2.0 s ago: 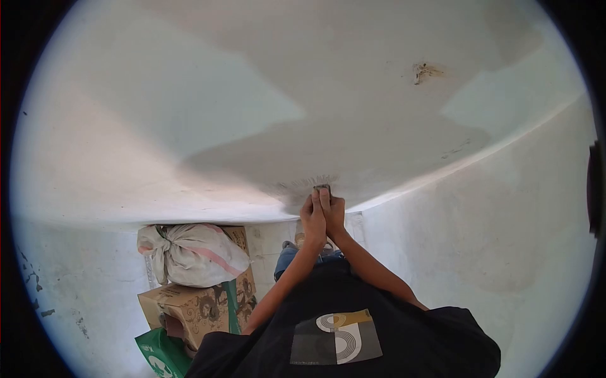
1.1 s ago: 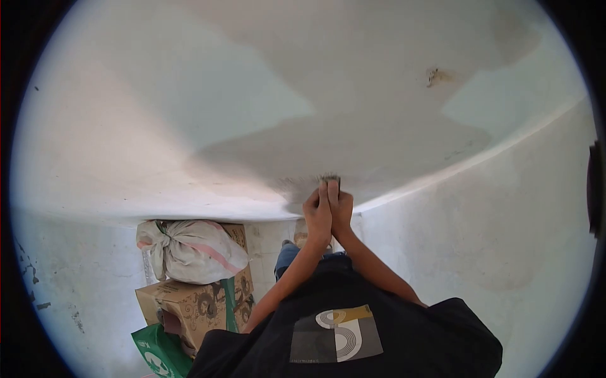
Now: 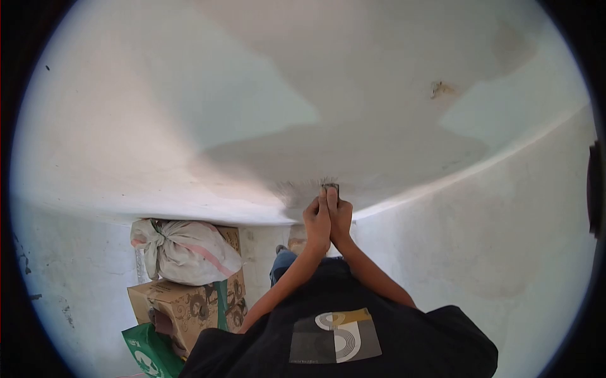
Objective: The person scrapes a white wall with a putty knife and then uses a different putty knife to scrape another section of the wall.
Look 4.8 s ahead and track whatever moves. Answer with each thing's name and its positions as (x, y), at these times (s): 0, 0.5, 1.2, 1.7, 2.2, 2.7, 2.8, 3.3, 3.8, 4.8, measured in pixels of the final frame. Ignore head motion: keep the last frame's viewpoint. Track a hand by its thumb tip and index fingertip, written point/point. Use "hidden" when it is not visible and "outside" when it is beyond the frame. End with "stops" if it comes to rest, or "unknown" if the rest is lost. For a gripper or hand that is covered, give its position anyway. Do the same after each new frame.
metal putty knife with dark handle: (330, 190) (327, 188) (326, 191) (321, 189) (319, 190) (322, 188) (321, 191) (318, 192) (314, 191) (310, 191)
left hand: (323, 191)/(335, 199) (318, 190)/(331, 196) (316, 194)/(327, 201) (312, 193)/(325, 201) (309, 194)/(322, 199) (312, 193)/(326, 202) (311, 190)/(324, 199) (309, 193)/(324, 202) (306, 193)/(319, 204) (302, 196)/(317, 200)
right hand: (329, 188)/(325, 205) (324, 187)/(323, 203) (322, 192)/(319, 204) (315, 188)/(317, 202) (314, 191)/(315, 208) (318, 188)/(316, 208) (318, 188)/(316, 209) (316, 191)/(316, 209) (312, 190)/(311, 208) (305, 193)/(308, 206)

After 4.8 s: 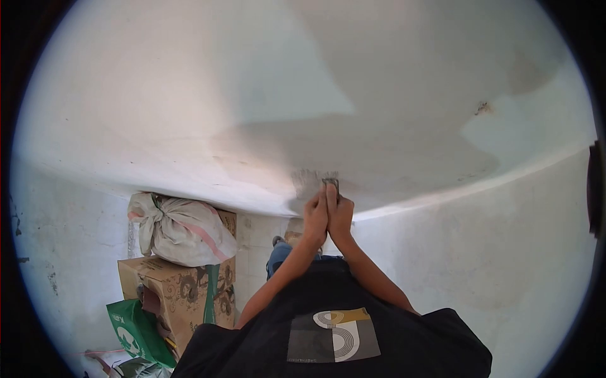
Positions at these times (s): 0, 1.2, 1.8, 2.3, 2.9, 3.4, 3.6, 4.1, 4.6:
metal putty knife with dark handle: (330, 184) (323, 180) (327, 187) (329, 186) (334, 187) (337, 190) (337, 192) (339, 193) (343, 192)
left hand: (323, 188)/(335, 194) (314, 183)/(328, 188) (319, 189)/(331, 198) (320, 187)/(331, 196) (328, 192)/(335, 199) (330, 191)/(339, 198) (331, 191)/(338, 198) (333, 193)/(342, 201) (336, 194)/(343, 203)
right hand: (328, 185)/(326, 199) (321, 180)/(319, 192) (326, 191)/(321, 206) (329, 185)/(323, 200) (333, 190)/(327, 204) (337, 190)/(331, 203) (337, 190)/(331, 203) (339, 193)/(333, 206) (342, 192)/(337, 207)

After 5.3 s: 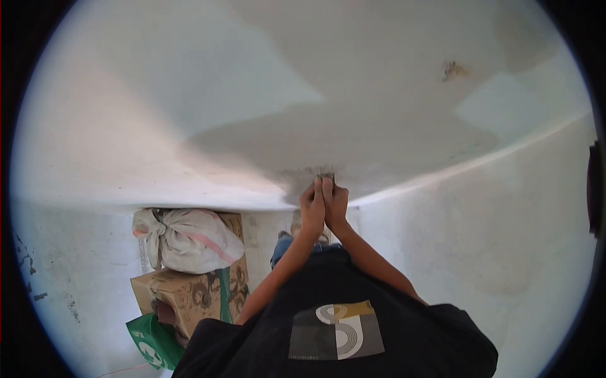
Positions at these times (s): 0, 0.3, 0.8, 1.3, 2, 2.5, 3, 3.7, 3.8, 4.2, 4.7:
metal putty knife with dark handle: (326, 180) (326, 180) (328, 183) (325, 182) (323, 177) (321, 181) (316, 182) stops
left hand: (318, 187)/(328, 195) (319, 185)/(331, 191) (319, 185)/(332, 191) (317, 185)/(330, 191) (312, 185)/(324, 192) (313, 182)/(325, 190) (307, 184)/(322, 190) (309, 187)/(322, 193) (305, 184)/(318, 188) (302, 188)/(316, 192) (305, 189)/(314, 197)
right hand: (322, 180)/(322, 194) (324, 187)/(323, 200) (327, 185)/(326, 199) (323, 183)/(322, 199) (318, 184)/(319, 199) (319, 181)/(319, 196) (313, 181)/(314, 193) (314, 185)/(315, 200) (311, 182)/(312, 197) (307, 183)/(310, 198) (311, 187)/(309, 202)

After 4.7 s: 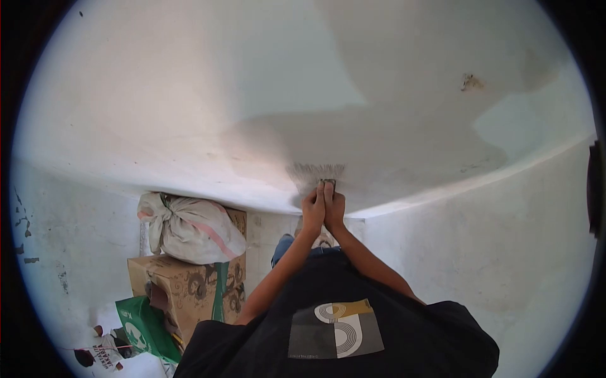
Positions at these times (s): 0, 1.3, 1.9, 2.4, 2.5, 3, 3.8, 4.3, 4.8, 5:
metal putty knife with dark handle: (328, 184) (330, 188) (335, 187) (339, 188) (338, 191) (335, 186) (334, 185) (337, 181) (333, 190) (329, 191)
left hand: (320, 188)/(327, 197) (322, 191)/(331, 195) (330, 191)/(337, 198) (332, 191)/(340, 194) (334, 192)/(342, 196) (329, 191)/(339, 194) (327, 189)/(337, 192) (329, 184)/(337, 190) (327, 191)/(336, 196) (324, 191)/(333, 197)
right hand: (327, 186)/(322, 202) (328, 188)/(325, 203) (334, 189)/(330, 204) (339, 186)/(335, 203) (337, 190)/(335, 205) (333, 187)/(333, 200) (332, 186)/(331, 202) (334, 182)/(331, 200) (332, 190)/(331, 207) (328, 190)/(328, 206)

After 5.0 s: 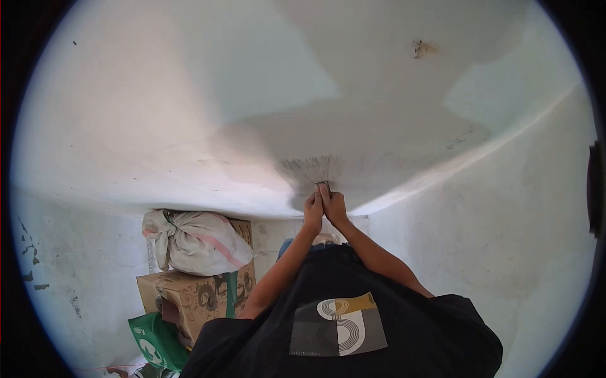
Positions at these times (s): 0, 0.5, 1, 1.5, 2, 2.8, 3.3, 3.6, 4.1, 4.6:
metal putty knife with dark handle: (323, 186) (317, 181) (311, 180) (300, 186) (320, 190) (344, 204) (345, 195) (342, 192) (329, 174) (338, 190)
left hand: (317, 187)/(328, 192) (309, 185)/(323, 188) (303, 184)/(316, 187) (293, 186)/(305, 188) (314, 189)/(324, 193) (341, 204)/(342, 214) (333, 209)/(331, 212) (320, 215)/(319, 221) (304, 214)/(309, 219) (320, 198)/(327, 199)
right hand: (321, 185)/(324, 202) (314, 181)/(318, 196) (308, 179)/(311, 195) (298, 184)/(300, 198) (319, 186)/(320, 204) (345, 198)/(346, 216) (345, 190)/(345, 209) (340, 188)/(340, 206) (327, 174)/(329, 192) (337, 184)/(332, 203)

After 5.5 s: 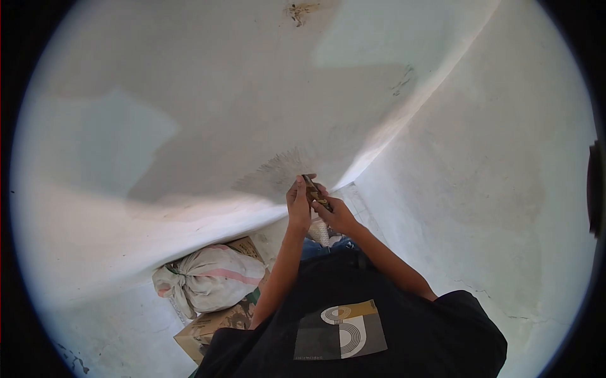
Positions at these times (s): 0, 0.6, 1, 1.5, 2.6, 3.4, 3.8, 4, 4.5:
metal putty knife with dark handle: (315, 192) (311, 190) (313, 182) (313, 180) (306, 186) (305, 185) (302, 191) (302, 189) (300, 186)
left hand: (299, 177)/(316, 178) (301, 180)/(311, 175) (312, 190)/(324, 183) (324, 183)/(324, 188) (324, 189)/(319, 194) (318, 192)/(310, 201) (316, 197)/(311, 208) (315, 195)/(308, 208) (312, 186)/(302, 199)
right hand: (312, 208)/(313, 210) (318, 206)/(323, 199) (321, 199)/(322, 196) (317, 198)/(316, 192) (306, 201)/(309, 207) (306, 199)/(304, 205) (302, 204)/(301, 210) (299, 206)/(299, 211) (296, 202)/(295, 206)

